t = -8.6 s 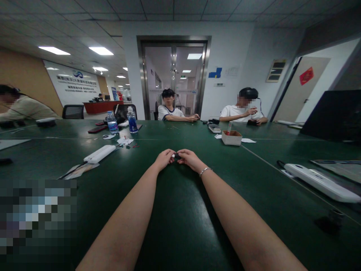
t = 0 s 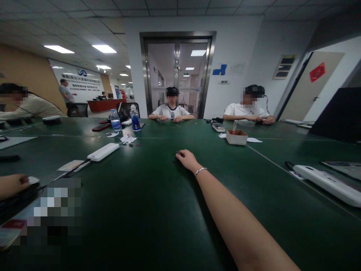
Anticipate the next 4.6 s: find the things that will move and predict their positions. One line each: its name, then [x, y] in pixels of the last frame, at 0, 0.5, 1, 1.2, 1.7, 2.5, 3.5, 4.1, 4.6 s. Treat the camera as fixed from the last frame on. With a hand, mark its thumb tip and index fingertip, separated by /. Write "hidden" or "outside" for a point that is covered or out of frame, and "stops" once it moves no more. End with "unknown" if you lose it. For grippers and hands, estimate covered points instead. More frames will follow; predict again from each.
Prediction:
right hand: [176, 155]/[177, 156] [177, 155]/[177, 156] [177, 155]/[178, 156] [177, 155]/[178, 156] [180, 156]/[177, 154] [179, 156]/[180, 152] [182, 155]/[182, 149] stops

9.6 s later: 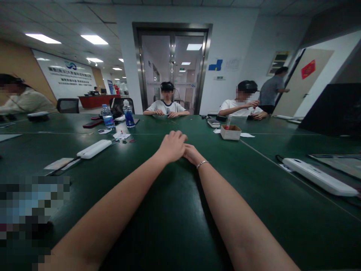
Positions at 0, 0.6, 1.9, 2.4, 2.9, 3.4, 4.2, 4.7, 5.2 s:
left hand: [186, 147]/[187, 144] [169, 145]/[171, 147] [171, 146]/[173, 147] stops

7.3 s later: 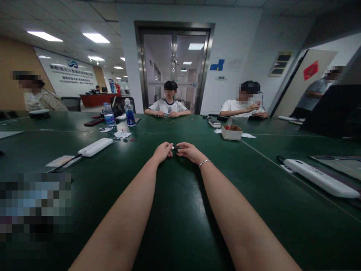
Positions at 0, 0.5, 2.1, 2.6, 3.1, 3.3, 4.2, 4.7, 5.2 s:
small black clip-like part with metal tip: [42, 227] [42, 227] [109, 183] [170, 152] [167, 147] [173, 145] [175, 148] stops
small black clip-like part with metal tip: [174, 150] hidden hidden hidden hidden hidden hidden [338, 230] [338, 230]
left hand: [173, 144]/[172, 149] [177, 147]/[174, 149] [107, 186]/[111, 185] [174, 154]/[174, 152] [169, 143]/[168, 144] [175, 142]/[174, 142] [177, 147]/[175, 147] stops

